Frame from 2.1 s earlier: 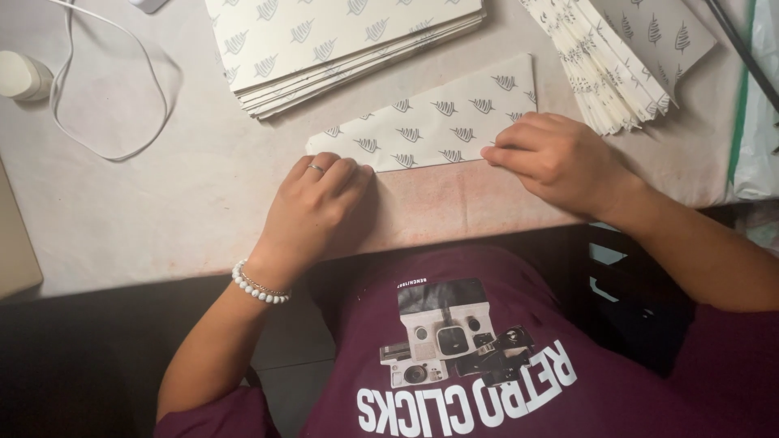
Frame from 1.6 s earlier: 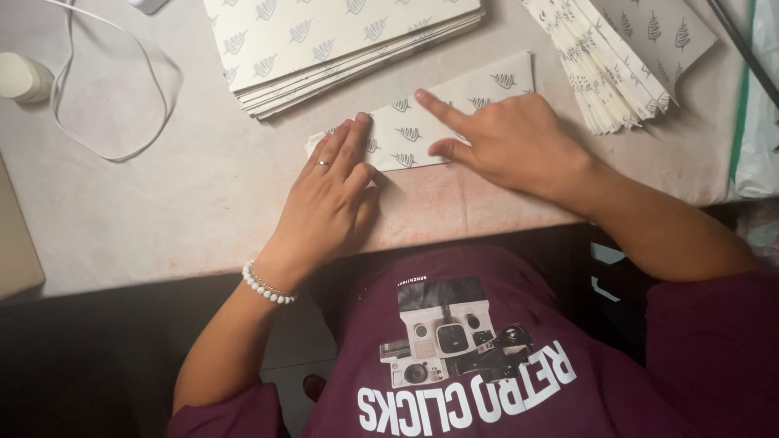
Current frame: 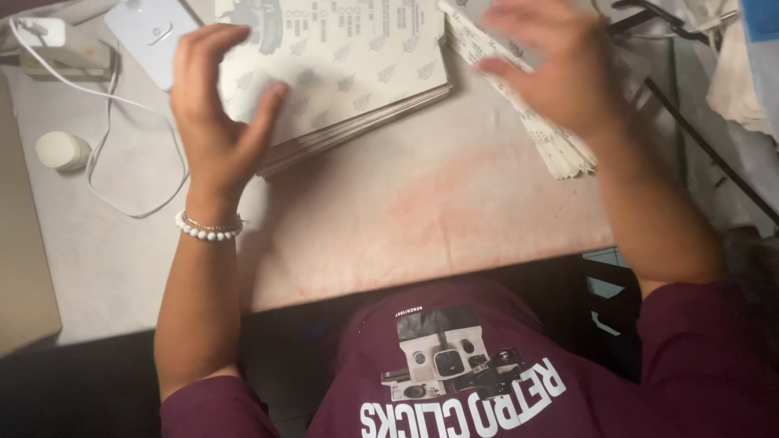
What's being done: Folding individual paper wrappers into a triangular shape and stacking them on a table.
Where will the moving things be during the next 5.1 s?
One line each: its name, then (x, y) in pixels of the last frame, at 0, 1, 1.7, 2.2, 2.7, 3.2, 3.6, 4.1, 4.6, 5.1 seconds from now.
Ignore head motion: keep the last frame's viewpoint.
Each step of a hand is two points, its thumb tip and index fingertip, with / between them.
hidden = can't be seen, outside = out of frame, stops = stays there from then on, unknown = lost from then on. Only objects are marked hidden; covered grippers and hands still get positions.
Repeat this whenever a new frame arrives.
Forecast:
white leaf-print paper wrapper with logo: (335, 61) (310, 35) (333, 29) (327, 24) (324, 22) (318, 30) (350, 99) (371, 138) (392, 171) (374, 163)
left hand: (279, 77)/(246, 34) (293, 90)/(302, 72) (294, 105)/(305, 110) (299, 94)/(285, 82) (302, 108)/(291, 117) (300, 84)/(266, 87) (120, 85)/(240, 99) (277, 168)/(283, 162) (273, 198)/(283, 171) (258, 194)/(276, 188)
right hand: (474, 69)/(483, 18) (346, 82)/(348, 73) (347, 106)/(338, 93) (347, 66)/(350, 67) (345, 80)/(346, 77) (344, 87)/(339, 80) (357, 173)/(346, 162) (459, 148)/(551, 33) (487, 152)/(512, 90) (470, 151)/(510, 85)

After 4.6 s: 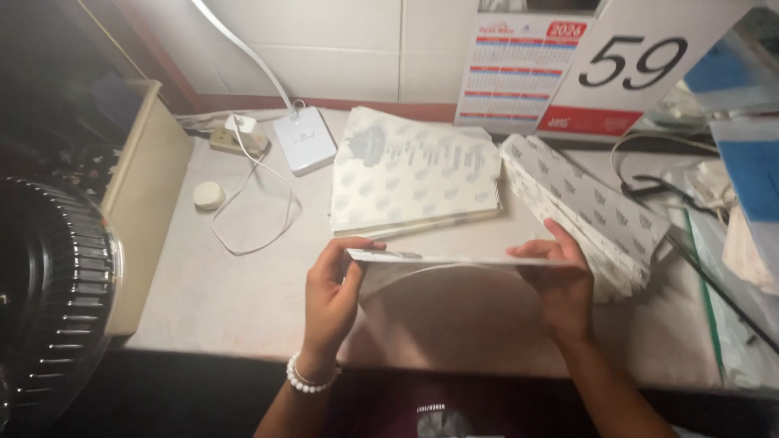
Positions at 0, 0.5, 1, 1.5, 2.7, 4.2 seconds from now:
white leaf-print paper wrapper with logo: (450, 259) (438, 249) (434, 257) (436, 248) (413, 251) (443, 321)
left hand: (360, 257)/(372, 241) (352, 252)/(364, 251) (344, 256)/(353, 251) (347, 260)/(359, 258) (349, 264)/(355, 252) (374, 270)/(373, 272)
right hand: (526, 264)/(549, 223) (511, 263)/(548, 219) (499, 269)/(550, 222) (496, 263)/(543, 222) (440, 223)/(441, 219) (433, 264)/(422, 263)

